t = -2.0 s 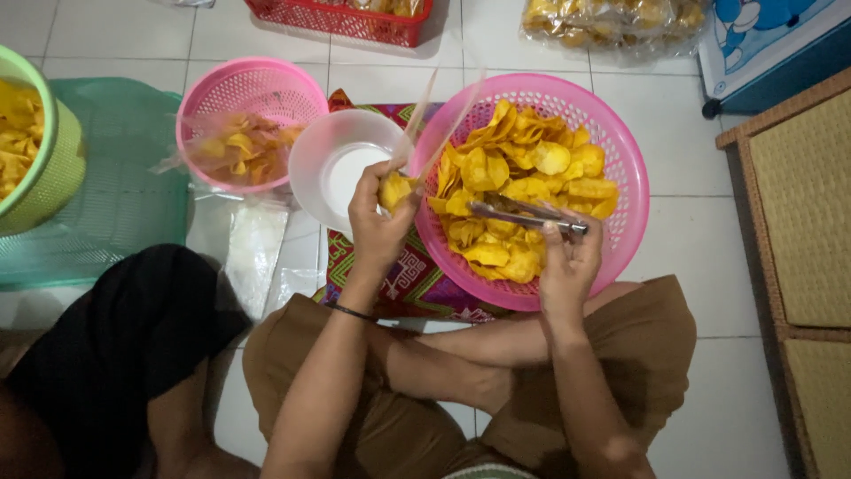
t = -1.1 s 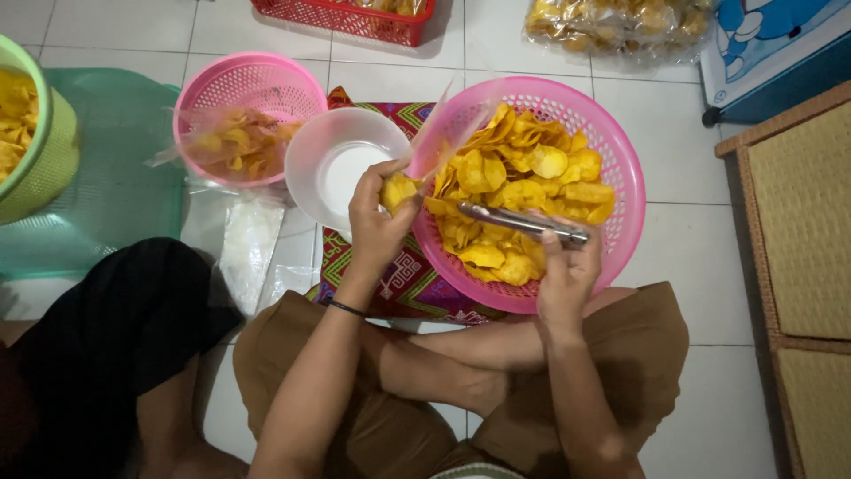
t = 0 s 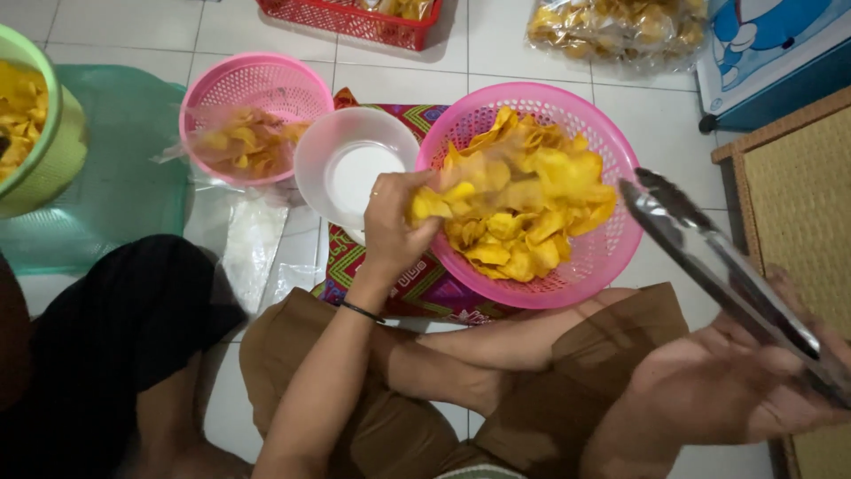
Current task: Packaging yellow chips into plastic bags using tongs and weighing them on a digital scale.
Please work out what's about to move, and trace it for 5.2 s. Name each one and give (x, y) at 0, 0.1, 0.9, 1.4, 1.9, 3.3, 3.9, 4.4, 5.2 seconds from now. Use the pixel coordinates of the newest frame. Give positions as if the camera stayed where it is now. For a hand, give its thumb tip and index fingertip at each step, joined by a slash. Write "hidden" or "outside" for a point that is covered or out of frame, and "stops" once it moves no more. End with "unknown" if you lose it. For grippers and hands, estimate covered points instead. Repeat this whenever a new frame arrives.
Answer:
metal tongs: (725, 279) (725, 279) (554, 235) (535, 221) (574, 226) (726, 250) (535, 238) (480, 220) (573, 232)
clear plastic bag of chips: (472, 184) (450, 171) (372, 126) (376, 126) (378, 126) (494, 203) (415, 140) (417, 139) (412, 134)
round yellow chip: (564, 173) (521, 130) hidden hidden hidden hidden hidden hidden hidden
left hand: (434, 219)/(429, 177) (424, 207)/(416, 169) (404, 174)/(385, 158) (404, 175)/(386, 160) (405, 174)/(386, 159) (445, 225)/(442, 184) (414, 184)/(387, 159) stops
right hand: (773, 358)/(821, 337) (778, 362)/(821, 339) (552, 249)/(579, 233) (542, 225)/(555, 217) (586, 234)/(607, 226) (778, 295)/(796, 278) (542, 246)/(554, 231) (484, 237)/(491, 215) (593, 241)/(607, 235)

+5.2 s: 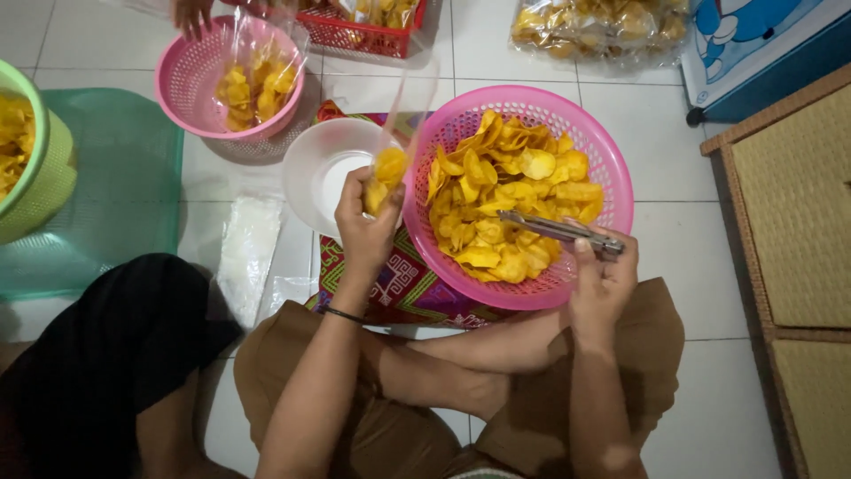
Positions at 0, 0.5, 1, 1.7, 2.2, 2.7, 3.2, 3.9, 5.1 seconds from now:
metal tongs: (564, 232) (595, 231) (712, 245) (698, 265) (713, 265) (649, 247) (492, 222) (529, 214) (661, 242)
clear plastic bag of chips: (399, 140) (407, 154) (476, 202) (482, 213) (348, 141) (319, 133) (436, 162) (447, 163) (488, 196)
long yellow chip: (497, 208) (512, 201) (621, 196) (501, 219) (337, 139) (306, 130) (475, 140) (475, 142) hidden
left hand: (402, 186)/(378, 167) (408, 194)/(384, 172) (427, 224)/(415, 174) (433, 233)/(423, 177) (386, 186)/(371, 161) (359, 175)/(350, 156) (421, 196)/(394, 169) (432, 194)/(404, 173) (443, 223)/(430, 174)
right hand: (584, 240)/(599, 233) (638, 243)/(645, 239) (771, 277)/(765, 253) (749, 298)/(779, 284) (770, 301)/(789, 283) (689, 273)/(717, 258) (494, 229)/(505, 216) (554, 214)/(563, 208) (710, 265)/(731, 250)

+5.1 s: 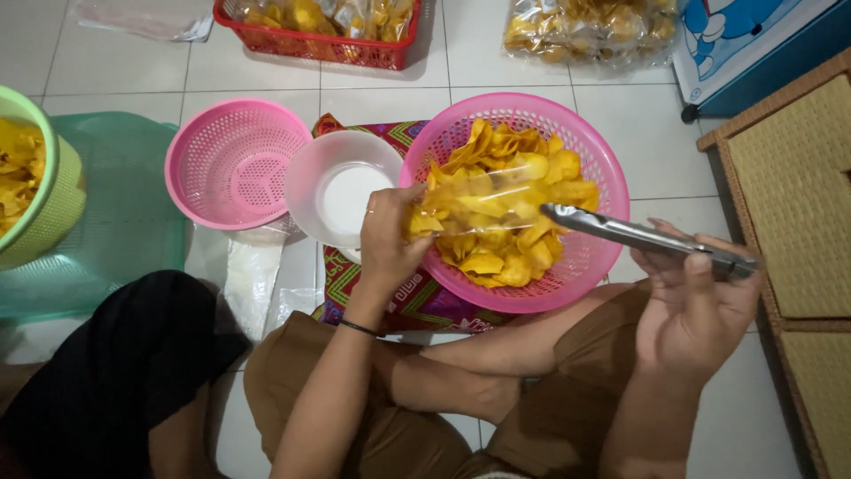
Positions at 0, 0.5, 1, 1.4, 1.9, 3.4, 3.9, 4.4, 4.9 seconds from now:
metal tongs: (648, 239) (628, 240) (616, 229) (503, 226) (585, 216) (537, 221) (492, 229) (556, 210) (706, 224)
clear plastic bag of chips: (479, 202) (474, 208) (375, 152) (366, 145) (368, 145) (376, 149) (371, 145) (382, 153) (463, 187)
broad yellow chip: hidden hidden hidden hidden hidden hidden hidden (482, 188) (571, 166)
left hand: (437, 231)/(421, 184) (432, 235)/(425, 188) (386, 193)/(364, 178) (380, 187)/(356, 175) (381, 185)/(359, 176) (384, 187)/(360, 176) (384, 187)/(361, 177) (387, 190)/(363, 174) (421, 217)/(399, 175)
right hand: (695, 260)/(716, 244) (676, 264)/(695, 246) (648, 253)/(678, 234) (502, 241)/(510, 225) (603, 225)/(622, 220) (546, 224)/(558, 213) (496, 242)/(507, 225) (578, 216)/(593, 210) (768, 265)/(778, 242)

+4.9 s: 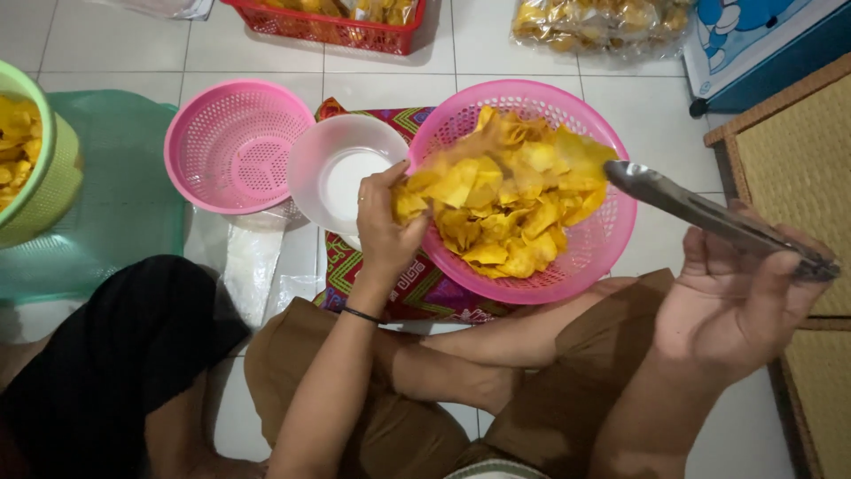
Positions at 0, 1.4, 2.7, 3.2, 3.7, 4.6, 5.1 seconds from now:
metal tongs: (718, 220) (636, 227) (571, 224) (573, 225) (577, 231) (573, 225) (577, 224)
clear plastic bag of chips: (468, 177) (477, 203) (367, 145) (363, 159) stops
broad yellow chip: (582, 157) (477, 204) hidden hidden hidden hidden hidden
left hand: (426, 206)/(405, 163) (424, 225)/(416, 172) (379, 180)/(341, 146) (252, 181)/(241, 174) (372, 253)/(346, 239) stops
right hand: (781, 262)/(792, 238) (690, 244)/(700, 226) (579, 230)/(599, 223) stops

